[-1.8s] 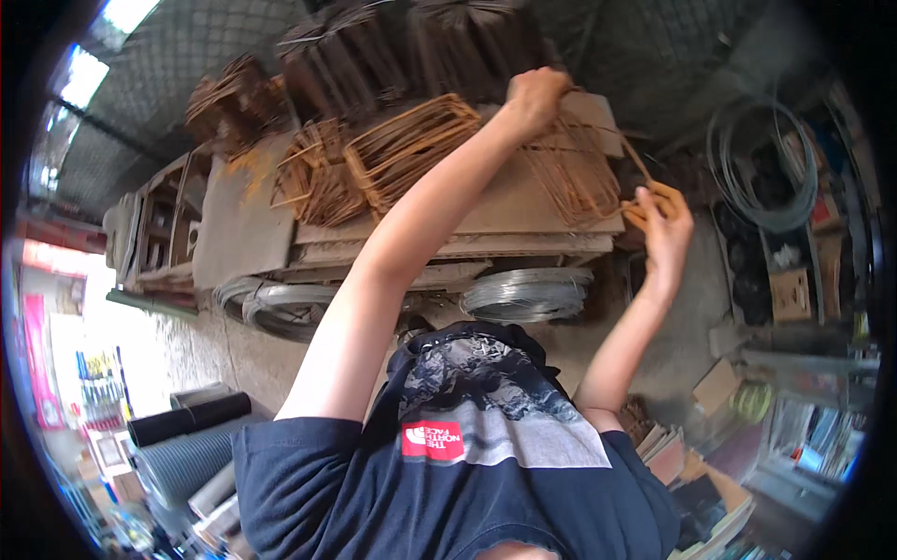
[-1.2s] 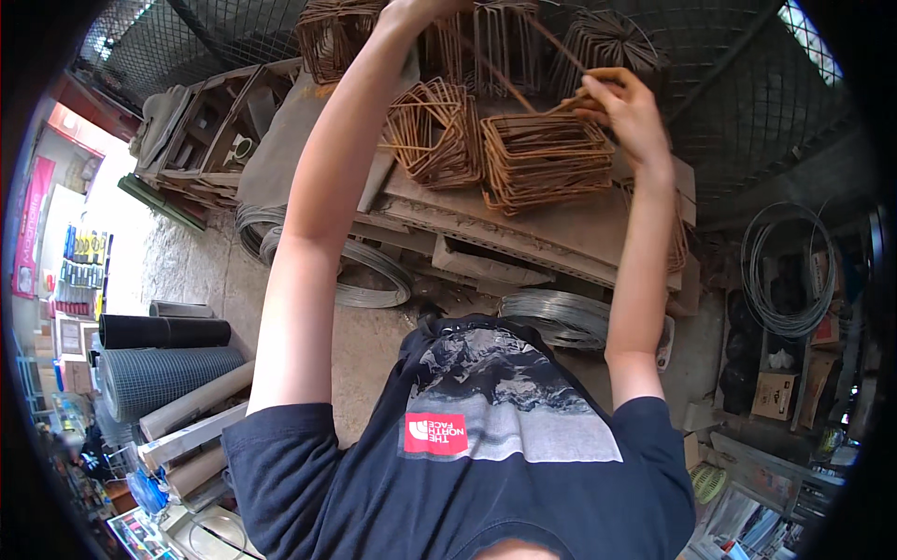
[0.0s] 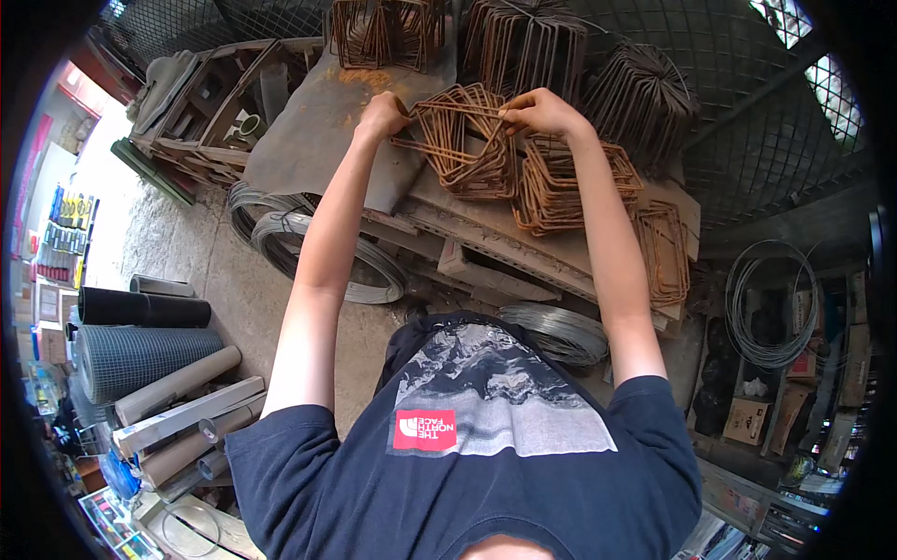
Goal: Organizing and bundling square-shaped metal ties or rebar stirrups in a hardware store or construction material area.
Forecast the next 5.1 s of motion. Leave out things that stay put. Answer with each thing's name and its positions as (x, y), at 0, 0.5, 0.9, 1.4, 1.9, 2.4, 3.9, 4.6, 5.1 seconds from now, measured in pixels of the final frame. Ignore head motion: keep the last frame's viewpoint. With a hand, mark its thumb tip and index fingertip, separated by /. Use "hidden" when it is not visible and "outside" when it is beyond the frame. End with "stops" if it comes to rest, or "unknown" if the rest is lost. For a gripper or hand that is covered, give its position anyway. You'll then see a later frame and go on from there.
rusty rectangular rebar stirrup: hidden hidden hidden hidden (658, 255) (656, 245) (650, 114) (458, 104) hidden
left hand: (410, 122)/(402, 115) (425, 86)/(426, 79) (443, 80)/(442, 66) (717, 160)/(713, 142) (652, 218)/(655, 201) (640, 207)/(643, 196) (636, 39)/(627, 25) (416, 81)/(410, 71) (439, 61)/(421, 45)
right hand: (503, 114)/(503, 109) (504, 136)/(503, 125) (522, 128)/(521, 117) (698, 252)/(692, 258) (660, 288)/(660, 303) (666, 286)/(670, 291) (716, 164)/(708, 152) (531, 92)/(525, 93) (577, 110)/(572, 110)

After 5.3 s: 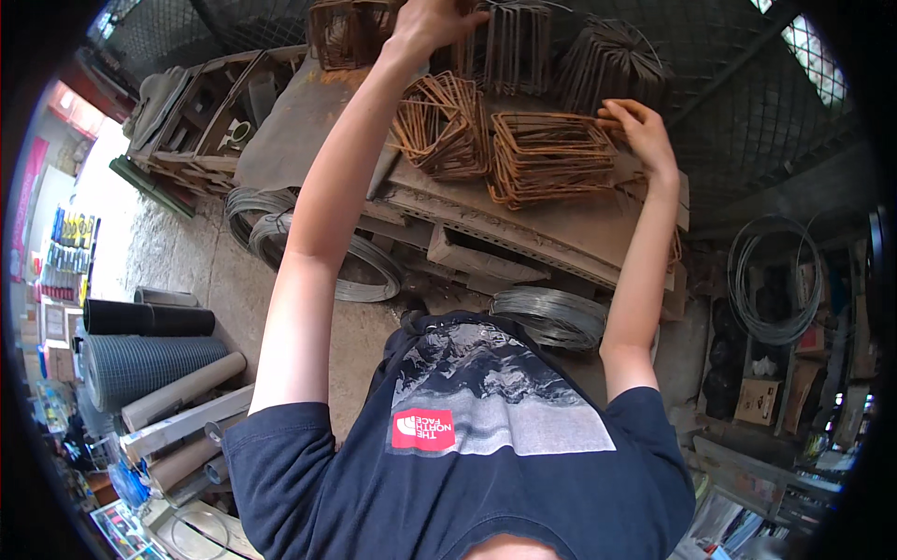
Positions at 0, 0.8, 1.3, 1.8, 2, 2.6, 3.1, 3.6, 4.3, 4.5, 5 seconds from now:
rusty rectangular rebar stirrup: hidden (652, 222) (645, 219) (652, 222) (657, 221) (696, 168) (558, 100) (558, 135) hidden hidden hidden
left hand: (481, 13)/(465, 4) (640, 185)/(631, 168) (617, 175)/(609, 168) (630, 187)/(626, 166) (626, 187)/(623, 167) (654, 110)/(648, 95) (527, 66)/(471, 42) (530, 93)/(471, 64) (660, 195)/(658, 175) (640, 188)/(640, 170) (626, 173)/(627, 162)
right hand: (609, 101)/(604, 103) (665, 262)/(664, 271) (649, 257)/(648, 269) (665, 251)/(664, 256) (677, 252)/(676, 253) (743, 205)/(739, 203) (603, 97)/(601, 101) (617, 112)/(627, 120) (684, 245)/(687, 259) (667, 254)/(670, 265) (656, 251)/(656, 264)

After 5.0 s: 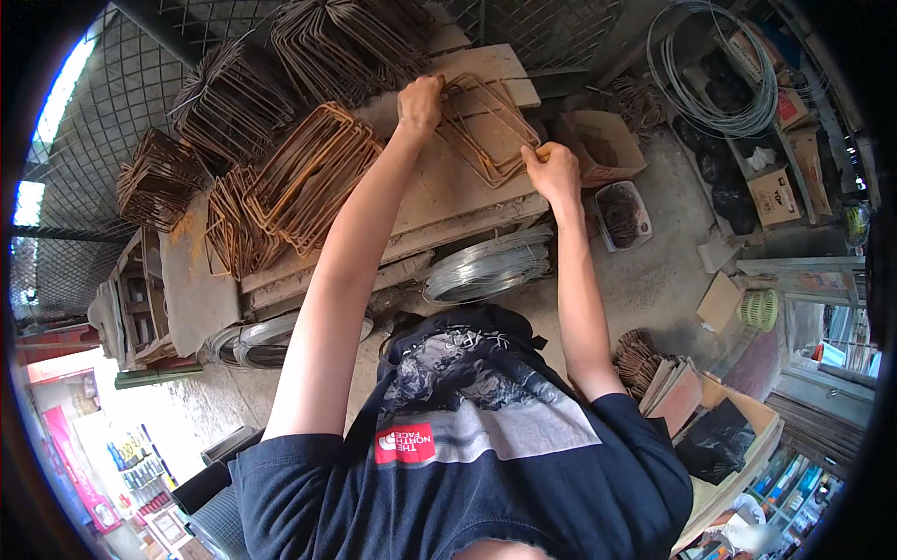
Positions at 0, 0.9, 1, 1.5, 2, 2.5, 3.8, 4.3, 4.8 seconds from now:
rusty rectangular rebar stirrup: (486, 126) (357, 30) (255, 73) (208, 192) (211, 225) hidden hidden hidden hidden
rusty rectangular rebar stirrup: hidden hidden hidden hidden hidden hidden (493, 122) (498, 72) (277, 74)
left hand: (442, 95)/(436, 84) outside (181, 55)/(178, 58) (188, 194)/(180, 188) (197, 221)/(192, 213) (183, 157)/(171, 158) (449, 96)/(442, 86) (444, 42)/(440, 32) (212, 78)/(205, 79)
right hand: (523, 149)/(537, 159) (461, 27)/(461, 28) (324, 35)/(337, 24) (210, 172)/(235, 135) (202, 230)/(225, 185) (293, 132)/(309, 123) (535, 135)/(541, 136) (574, 80)/(576, 76) (375, 6)/outside

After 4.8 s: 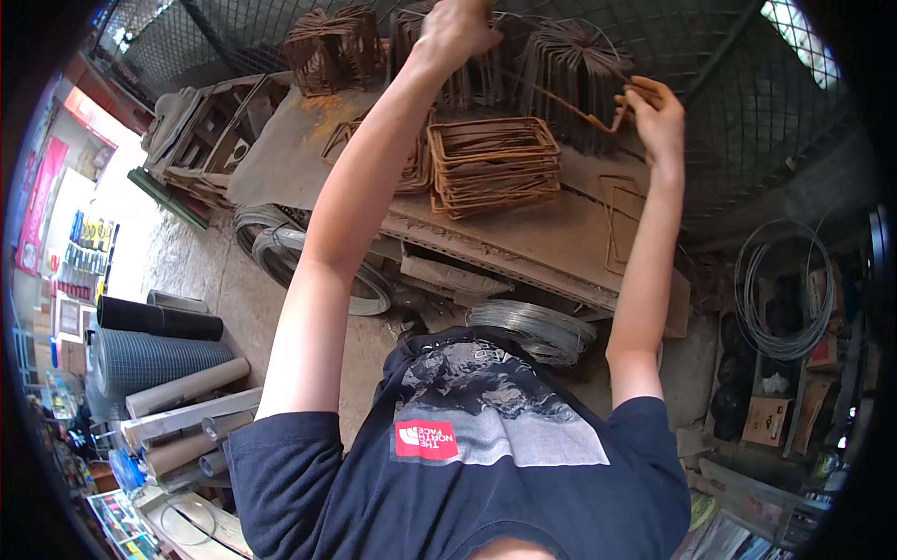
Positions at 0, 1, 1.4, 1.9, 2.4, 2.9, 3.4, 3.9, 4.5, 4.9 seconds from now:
rusty rectangular rebar stirrup: (561, 77) (491, 137) hidden hidden hidden hidden hidden hidden hidden hidden
rusty rectangular rebar stirrup: hidden hidden (630, 225) (626, 234) (625, 236) (671, 163) (447, 52) (370, 122) hidden hidden
left hand: (497, 26)/(487, 20) (466, 87)/(425, 64) (587, 135)/(566, 103) (623, 206)/(626, 187) (613, 185)/(606, 174) (656, 103)/(650, 89) (385, 18)/(378, 15) (340, 108)/(327, 105) (423, 36)/(406, 30) (627, 112)/(624, 94)
right hand: (631, 90)/(631, 78) (597, 120)/(609, 125) (662, 216)/(668, 226) (646, 255)/(649, 260) (658, 257)/(657, 255) (718, 214)/(712, 212) (502, 49)/(504, 51) (392, 89)/(422, 88) (540, 88)/(551, 101) (656, 223)/(655, 235)

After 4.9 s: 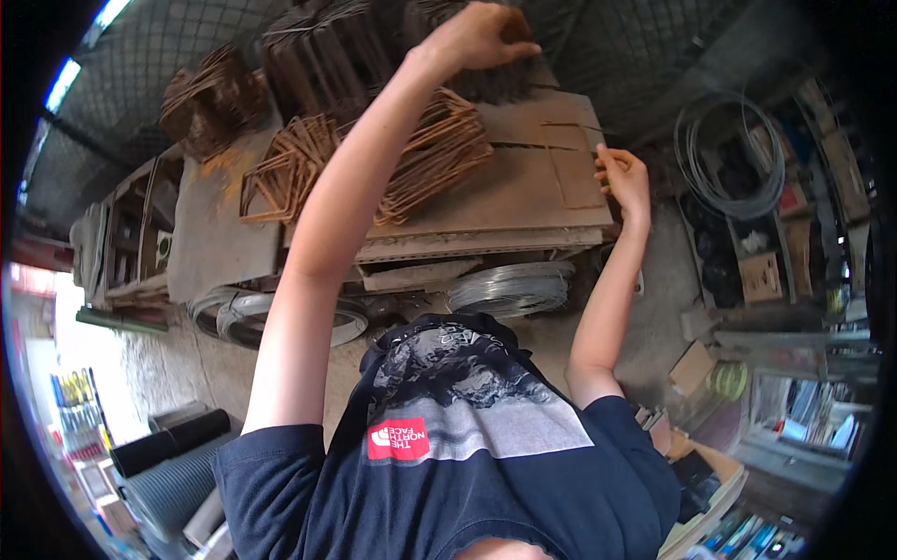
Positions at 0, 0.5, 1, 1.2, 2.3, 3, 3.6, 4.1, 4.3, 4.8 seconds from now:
rusty rectangular rebar stirrup: (575, 165) (575, 165) (593, 176) (601, 174) (280, 115) hidden hidden hidden hidden hidden
fanned stack of rusty stirrups: (290, 169) (290, 169) (290, 169) (290, 169) (290, 169) (290, 169) (290, 169) (300, 176) (295, 181) (289, 200)
neat stack of rusty stirrups: (432, 151) (432, 151) (432, 151) (432, 151) (432, 151) (432, 151) (432, 151) (424, 155) (420, 161) (405, 174)
left hand: (536, 49)/(525, 32) (558, 133)/(550, 109) (570, 138)/(548, 116) (588, 134)/(565, 127) (260, 97)/(246, 114) (300, 141)/(289, 128) (296, 138)/(295, 134) (301, 118)/(310, 123) (312, 120)/(321, 124) (303, 127)/(314, 129)
right hand: (599, 146)/(600, 156) (589, 197)/(591, 204) (627, 195)/(621, 193) (635, 195)/(629, 192) (321, 78)/(340, 67) (370, 113)/(396, 100) (356, 116)/(361, 121) (361, 119)/(359, 127) (368, 129)/(364, 130) (372, 115)/(365, 116)

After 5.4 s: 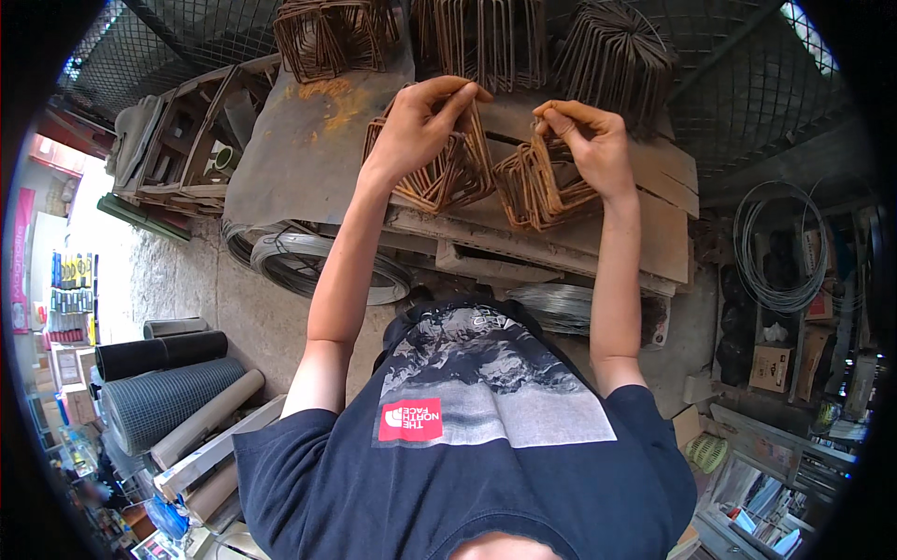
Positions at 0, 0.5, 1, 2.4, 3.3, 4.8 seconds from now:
fanned stack of rusty stirrups: (432, 162) (435, 160) (436, 166) hidden (476, 150) (488, 164)
neat stack of rusty stirrups: (547, 179) (547, 179) (548, 182) (551, 183) (575, 169) (585, 193)
left hand: (471, 88)/(484, 96) (491, 97)/(500, 93) (480, 102)/(477, 98) unknown
right hand: (549, 113)/(538, 111) (536, 108)/(528, 105) (551, 110)/(543, 105) (560, 117)/(550, 111) (624, 112)/(614, 104) (677, 119)/(657, 109)

